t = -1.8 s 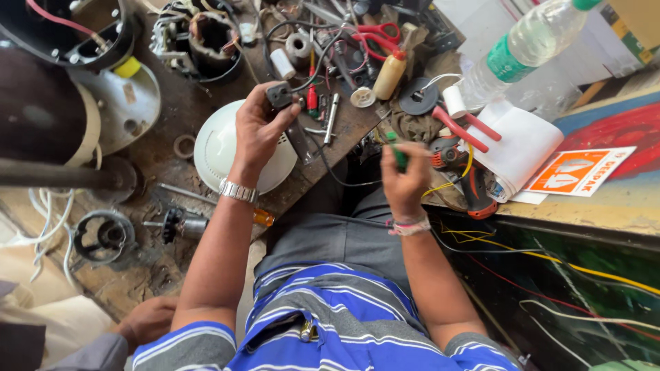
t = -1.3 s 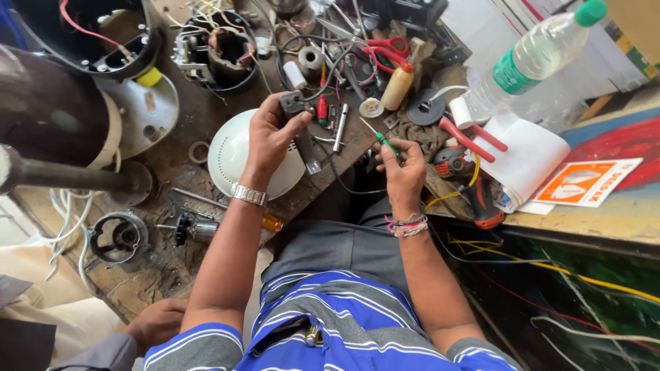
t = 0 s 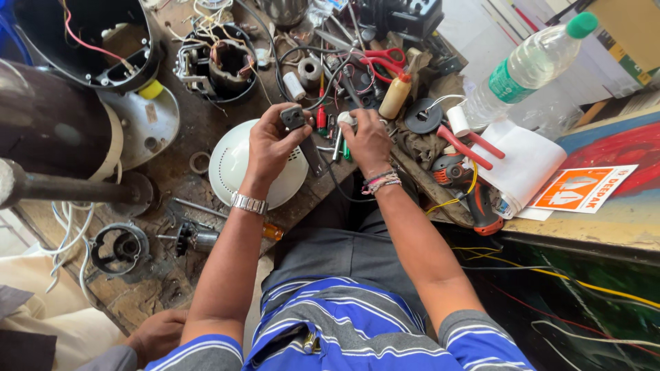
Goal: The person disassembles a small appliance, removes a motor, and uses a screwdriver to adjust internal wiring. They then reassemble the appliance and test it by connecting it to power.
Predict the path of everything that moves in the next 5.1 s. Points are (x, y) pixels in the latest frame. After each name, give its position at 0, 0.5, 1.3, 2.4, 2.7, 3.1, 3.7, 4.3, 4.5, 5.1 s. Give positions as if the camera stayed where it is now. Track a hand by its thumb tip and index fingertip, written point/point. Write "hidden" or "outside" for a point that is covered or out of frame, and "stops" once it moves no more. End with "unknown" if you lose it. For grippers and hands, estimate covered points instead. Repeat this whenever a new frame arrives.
black plastic jar handle: (303, 137) (303, 137) (302, 140) (299, 139) (296, 138) (288, 134) (287, 132) (291, 114) stops
steel mixer jar: (285, 9) (285, 9) outside (413, 129) (410, 144) (366, 142) (398, 133) (364, 126) (369, 123) (362, 137)
small round whitish cap: (346, 120) (362, 78) stops
left hand: (307, 128)/(300, 109) (307, 129)/(300, 109) (308, 127)/(301, 113) (306, 127)/(298, 113) (302, 125)/(295, 110) (294, 118)/(283, 96) (292, 116)/(279, 93) (293, 110)/(284, 82) (292, 101)/(283, 74) (290, 102)/(288, 78)
right hand: (343, 124)/(353, 117) (376, 97)/(378, 91) (307, 4)/outside (427, 174)/(433, 172) (411, 187)/(416, 183) (365, 187)/(360, 183) (393, 178)/(396, 169) (357, 170)/(358, 165) (359, 167)/(359, 161) (352, 182)/(361, 180)

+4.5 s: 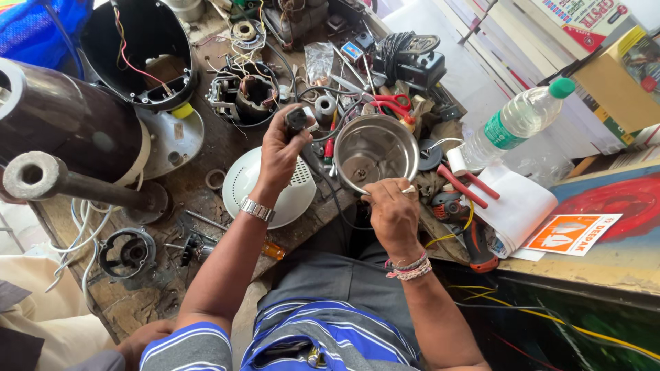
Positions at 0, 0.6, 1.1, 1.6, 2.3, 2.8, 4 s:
black plastic jar handle: (304, 139) (307, 142) (324, 144) (371, 158) (362, 163) (297, 159) (287, 166)
steel mixer jar: (375, 156) (367, 167) (396, 170) (406, 173) (402, 174) (369, 167) (370, 167)
left hand: (307, 131)/(301, 108) (305, 132)/(305, 112) (331, 158)/(333, 132) (377, 174)/(380, 143) (367, 176)/(379, 144) (295, 142)/(287, 119) (287, 149)/(286, 140)
right hand: (363, 195)/(364, 189) (355, 208)/(364, 206) (392, 208)/(400, 203) (406, 212)/(415, 206) (393, 217)/(396, 208) (349, 211)/(356, 204) (394, 267)/(401, 258)

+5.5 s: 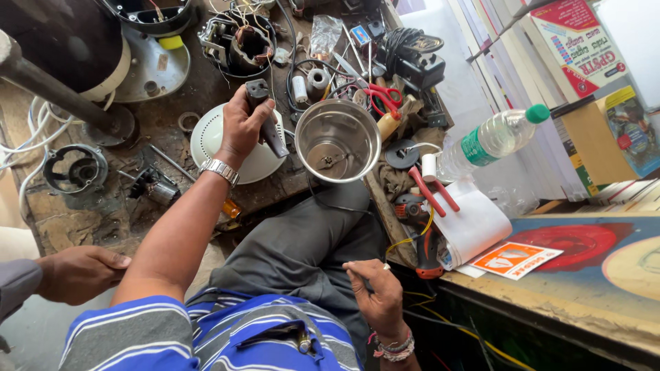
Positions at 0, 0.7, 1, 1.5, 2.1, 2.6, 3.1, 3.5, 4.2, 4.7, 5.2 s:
black plastic jar handle: (266, 116) (270, 124) (272, 126) (277, 129) (272, 129) (266, 129) (260, 129) (258, 132) (260, 131) (264, 131) (267, 130)
black power adapter with wound cord: (412, 60) (412, 60) (412, 60) (412, 60) (414, 61) (412, 62) (381, 35) (357, 37) stops
small yellowish squeeze bottle with red cap: (388, 124) (388, 124) (388, 124) (388, 124) (388, 124) (388, 124) (388, 124) (388, 124) (383, 124) (380, 125) (374, 121)
left hand: (271, 101)/(267, 97) (276, 109)/(273, 105) (276, 111)/(273, 107) (283, 114)/(279, 111) (277, 113)/(270, 111) (271, 113)/(266, 109) (266, 115)/(261, 111) (263, 115)/(258, 111) (265, 113)/(260, 109) (269, 113)/(263, 110) (271, 113)/(266, 110)
right hand: (350, 271)/(351, 265) (394, 232)/(396, 227) (413, 201)/(419, 198) (429, 88)/(460, 63) (412, 45)/(447, 34) (423, 44)/(439, 37) (407, 9)/(404, 10) (426, 58)/(436, 47) (415, 117)/(423, 97) (358, 153)/(361, 141) (363, 135)/(384, 119)

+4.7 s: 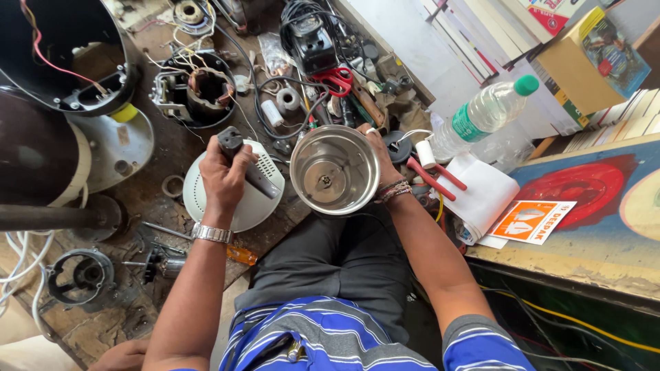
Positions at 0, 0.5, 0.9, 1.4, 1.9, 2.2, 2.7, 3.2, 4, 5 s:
black plastic jar handle: (249, 166) (251, 164) (253, 160) (294, 225) (342, 228) (376, 212) (364, 220) (384, 219) (338, 250) (251, 159)
steel mixer jar: (334, 170) (334, 170) (334, 170) (334, 170) (334, 170) (334, 170) (334, 170) (334, 170) (334, 170) (412, 174)
left hand: (247, 147)/(240, 145) (249, 146)/(243, 145) (253, 143)/(245, 140) (295, 220)/(292, 199) (283, 208)/(273, 171) (312, 212)/(292, 160) (322, 216)/(307, 170) (303, 200)/(271, 151) (310, 266)/(316, 228) (252, 151)/(253, 148)
right hand: (345, 151)/(344, 138) (346, 134)/(362, 111) (390, 177)/(404, 153) (316, 261)/(312, 228) (345, 241)/(338, 229) (372, 224)/(366, 215) (359, 231)/(354, 223) (378, 229)/(374, 221) (331, 264)/(330, 242) (413, 216)/(434, 210)

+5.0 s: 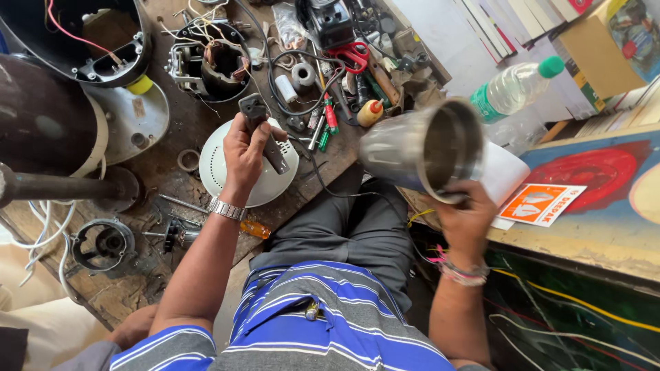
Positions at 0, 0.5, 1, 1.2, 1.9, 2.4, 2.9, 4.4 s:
black plastic jar handle: (264, 132) (259, 131) (258, 133) (259, 132) (255, 133) (259, 138) (257, 140) (257, 145)
steel mixer jar: (425, 150) (365, 197) (299, 221) (297, 231) stops
small olive metal box: (408, 45) (408, 45) (408, 45) (408, 45) (408, 45) (408, 45) (408, 45) (415, 62)
right hand: (422, 193)/(443, 187) (386, 236)/(394, 223) (333, 244)/(333, 231) (338, 246)/(328, 235) (422, 58)/(448, 24) (357, 58)/(358, 29) (375, 86)/(358, 70) (415, 84)/(411, 54)

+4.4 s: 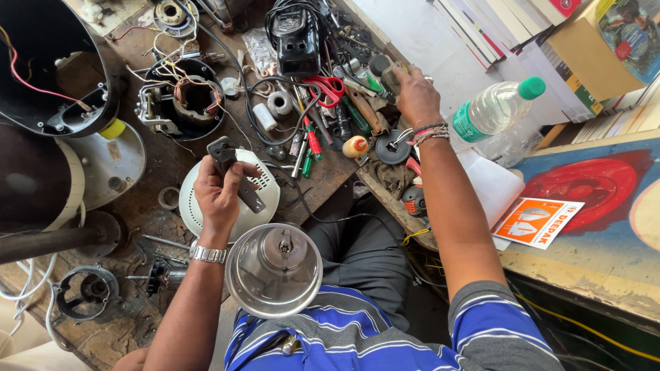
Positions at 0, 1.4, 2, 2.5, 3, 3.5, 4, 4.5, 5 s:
black plastic jar handle: (236, 175) (235, 175) (236, 174) (234, 175) (235, 174) (236, 172) (221, 196) (315, 242) (356, 212)
steel mixer jar: (273, 270) (273, 270) (273, 270) (271, 270) (322, 241) (319, 181) stops
left hand: (236, 163)/(236, 160) (235, 165)/(236, 160) (235, 162)/(235, 158) (233, 163)/(233, 159) (234, 161)/(234, 158) (235, 159)/(236, 157) (226, 185)/(219, 167) (318, 263)/(319, 205) (248, 133)/(234, 127)
right hand: (401, 95)/(394, 65) (354, 96)/(355, 83) (365, 117)/(372, 107) (317, 274)/(293, 253) (370, 263)/(363, 254) (338, 220)/(345, 200) (322, 261)/(340, 224) (322, 251)/(323, 218) (361, 222)/(368, 214)

